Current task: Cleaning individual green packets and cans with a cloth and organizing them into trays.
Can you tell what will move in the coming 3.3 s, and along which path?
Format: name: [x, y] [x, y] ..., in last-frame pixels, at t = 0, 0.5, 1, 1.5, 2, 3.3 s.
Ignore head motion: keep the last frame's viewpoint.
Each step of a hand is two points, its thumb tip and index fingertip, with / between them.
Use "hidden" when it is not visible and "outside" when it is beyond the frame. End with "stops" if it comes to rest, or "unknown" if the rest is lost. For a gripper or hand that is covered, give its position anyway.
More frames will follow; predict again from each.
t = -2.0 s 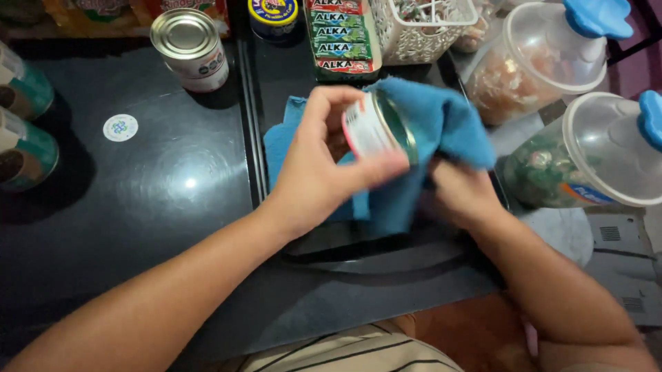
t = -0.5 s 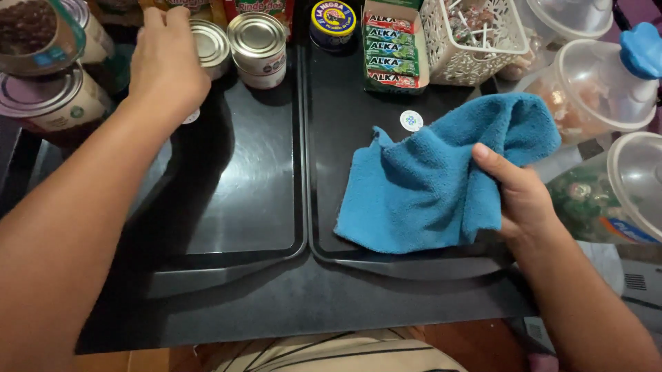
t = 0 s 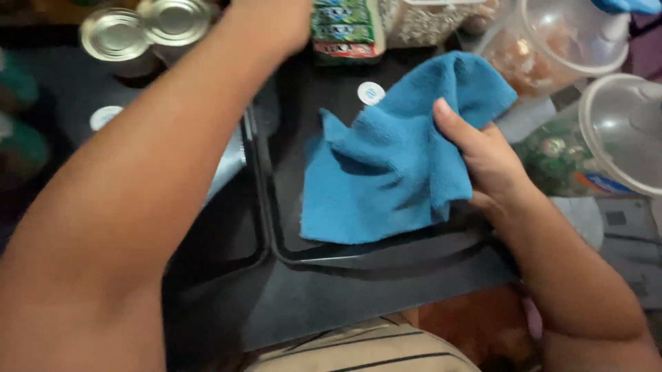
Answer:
blue cloth: [398, 160] [400, 147] [494, 135] [455, 133] [414, 210] [412, 168]
short blue and yellow can: [290, 12] [316, 26] [409, 146] [390, 118] [417, 157] [122, 15]
right hand: [431, 103]/[425, 98] [451, 92]/[431, 91] [454, 126]/[405, 81] [427, 125]/[426, 62] [432, 159]/[399, 134] [409, 157]/[428, 137]

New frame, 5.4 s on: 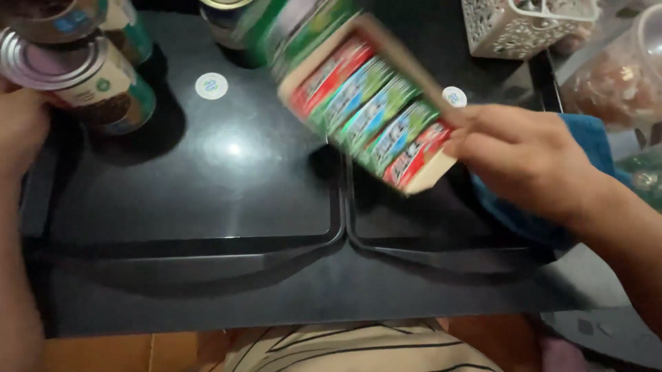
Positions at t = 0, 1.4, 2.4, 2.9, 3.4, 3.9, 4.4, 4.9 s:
blue cloth: [579, 165] [579, 165] [579, 165] [517, 154] [538, 124] [559, 96] [595, 96] [610, 115]
box of Alka candy packets: [367, 109] [266, 75] stops
white basket of lollipops: [525, 26] [512, 21] [236, 146] stops
Emeth tub with white and purple lid: hidden hidden hidden hidden hidden outside [521, 20] [586, 140]
left hand: [68, 85]/[54, 39] [55, 105]/[71, 98] unknown
right hand: [460, 147]/[456, 148] [487, 46]/[527, 47] [411, 199]/[391, 160] [485, 160]/[478, 131] [492, 139]/[491, 132] [521, 115]/[514, 101] [559, 127]/[562, 116] [574, 164]/[573, 96]

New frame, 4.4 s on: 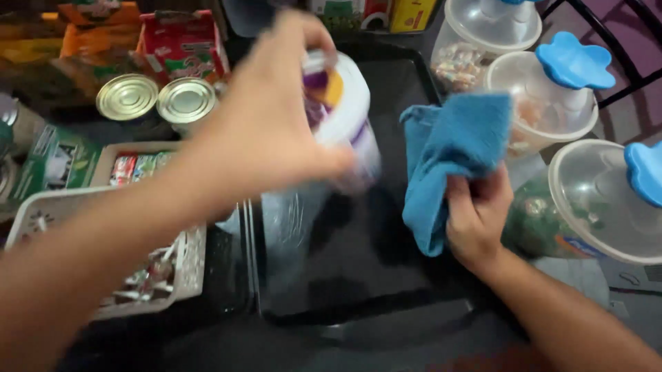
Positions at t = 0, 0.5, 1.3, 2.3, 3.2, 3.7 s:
blue cloth: [450, 155] [433, 177] [391, 204] [407, 186] [403, 170] [400, 171]
Emeth tub with white and purple lid: [339, 116] [398, 220] [367, 219] [279, 167] [286, 159] [286, 159]
left hand: [348, 166]/[329, 63] [422, 234]/[407, 201] [392, 251]/[361, 171] [315, 201]/[245, 152] outside/[272, 5] outside
right hand: [449, 176]/[452, 165] [440, 222]/[441, 154] [415, 279]/[381, 208] [394, 183]/[417, 192] [409, 167]/[409, 178] [406, 169]/[403, 185]

